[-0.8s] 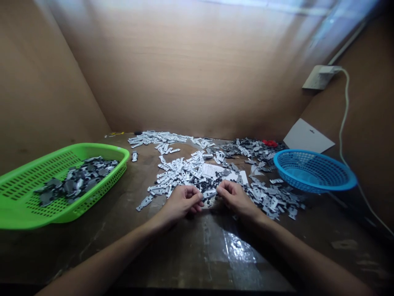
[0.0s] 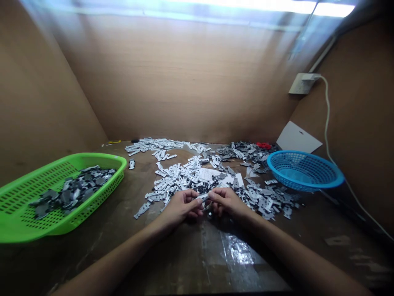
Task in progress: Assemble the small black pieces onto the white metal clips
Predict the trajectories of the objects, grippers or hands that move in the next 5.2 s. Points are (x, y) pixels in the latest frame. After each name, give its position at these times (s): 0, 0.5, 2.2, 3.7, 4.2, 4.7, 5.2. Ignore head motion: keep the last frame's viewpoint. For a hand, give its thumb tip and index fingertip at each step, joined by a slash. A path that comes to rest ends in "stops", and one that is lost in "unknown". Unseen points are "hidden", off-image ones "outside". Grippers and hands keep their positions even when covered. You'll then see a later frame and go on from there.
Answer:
white metal clip: (204, 198) (205, 199) (103, 175) hidden hidden hidden hidden
left hand: (203, 198)/(201, 201) (204, 199)/(201, 202) (117, 173)/(111, 167) (205, 203)/(202, 204) (205, 207)/(201, 209) (204, 206)/(201, 208) (204, 204)/(201, 206)
right hand: (210, 196)/(208, 202) (206, 201)/(208, 206) (225, 185)/(221, 173) (220, 203)/(215, 196) (222, 197)/(219, 196) (216, 203)/(209, 197) (217, 203)/(207, 195)

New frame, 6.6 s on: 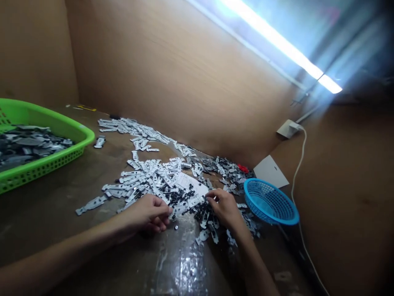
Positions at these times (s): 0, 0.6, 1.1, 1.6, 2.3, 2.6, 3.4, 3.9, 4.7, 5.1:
white metal clip: (179, 210) (180, 212) (180, 216) (172, 224) (181, 218) (182, 216) stops
left hand: (175, 209)/(169, 218) (176, 211)/(169, 219) (175, 214)/(169, 222) (172, 222)/(171, 228) (176, 217)/(170, 224) stops
right hand: (212, 196)/(209, 196) (208, 199)/(208, 198) (198, 203)/(200, 203) (176, 228)/(178, 224) (221, 191)/(218, 190) (203, 202)/(199, 199) (204, 198)/(202, 194) (203, 202)/(201, 199) (191, 211)/(190, 212) (191, 207)/(191, 209)

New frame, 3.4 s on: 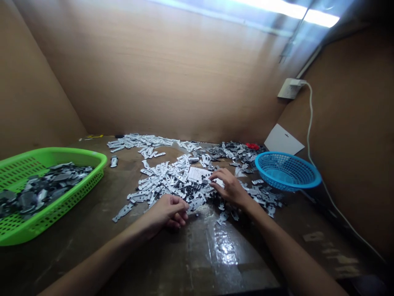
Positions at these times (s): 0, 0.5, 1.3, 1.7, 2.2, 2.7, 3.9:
white metal clip: (195, 204) (194, 205) (195, 205) (194, 203) (194, 199) (192, 199) (85, 156)
left hand: (190, 205)/(187, 212) (190, 206)/(188, 211) (191, 206)/(188, 212) (189, 205)/(186, 212) (190, 201)/(187, 207) (192, 200)/(187, 201) (92, 164)/(86, 159)
right hand: (213, 184)/(210, 180) (210, 187)/(208, 185) (202, 198)/(202, 199) (201, 194)/(202, 196) (202, 191)/(206, 201) (200, 193)/(201, 202) (210, 185)/(206, 176)

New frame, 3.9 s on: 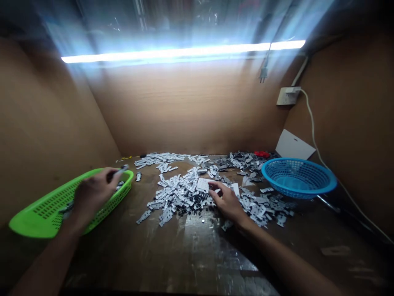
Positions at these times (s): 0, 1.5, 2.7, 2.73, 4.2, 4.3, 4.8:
left hand: (124, 177)/(121, 174) (192, 207)/(190, 211) (192, 208)/(190, 213) (192, 208)/(190, 213) (188, 204)/(187, 209) (188, 205)/(187, 210) (190, 210)/(189, 215)
right hand: (210, 191)/(208, 184) (208, 207)/(208, 207) (202, 215)/(199, 213) (202, 215)/(199, 213) (212, 210)/(210, 210) (212, 206)/(210, 206) (206, 197)/(204, 196)

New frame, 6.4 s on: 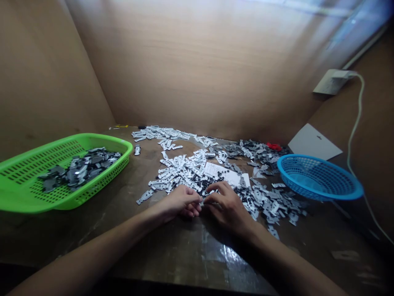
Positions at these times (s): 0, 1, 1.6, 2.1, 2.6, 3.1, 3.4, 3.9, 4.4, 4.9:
white metal clip: (203, 201) (210, 206) (206, 202) (200, 191) (206, 198) (205, 196) (205, 195) (200, 190) (203, 190) (209, 196)
left hand: (203, 200)/(202, 204) (204, 206)/(202, 210) (202, 199)/(199, 202) (199, 190)/(195, 196) (201, 196)/(198, 200) (200, 195)/(197, 199) (200, 194)/(197, 198) (199, 189)/(195, 193) (200, 189)/(195, 194) (205, 196)/(201, 202)
right hand: (211, 204)/(206, 203) (216, 189)/(207, 175) (225, 186)/(220, 185) (224, 223)/(218, 225) (219, 196)/(217, 195) (221, 193)/(218, 192) (223, 190)/(218, 188) (218, 191)/(214, 190) (228, 182)/(224, 181) (221, 187)/(219, 186)

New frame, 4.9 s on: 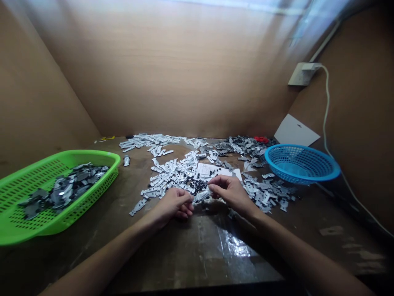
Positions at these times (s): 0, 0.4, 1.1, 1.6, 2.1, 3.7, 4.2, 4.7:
left hand: (197, 198)/(194, 204) (198, 198)/(194, 204) (195, 194)/(193, 200) (195, 191)/(193, 198) (195, 193)/(193, 199) (204, 202)/(202, 204) unknown
right hand: (211, 187)/(209, 186) (210, 187)/(209, 187) (210, 187)/(210, 185) (209, 184)/(208, 196) (209, 186)/(212, 196) (206, 197)/(208, 202) (222, 180)/(218, 166) (236, 168)/(233, 163)

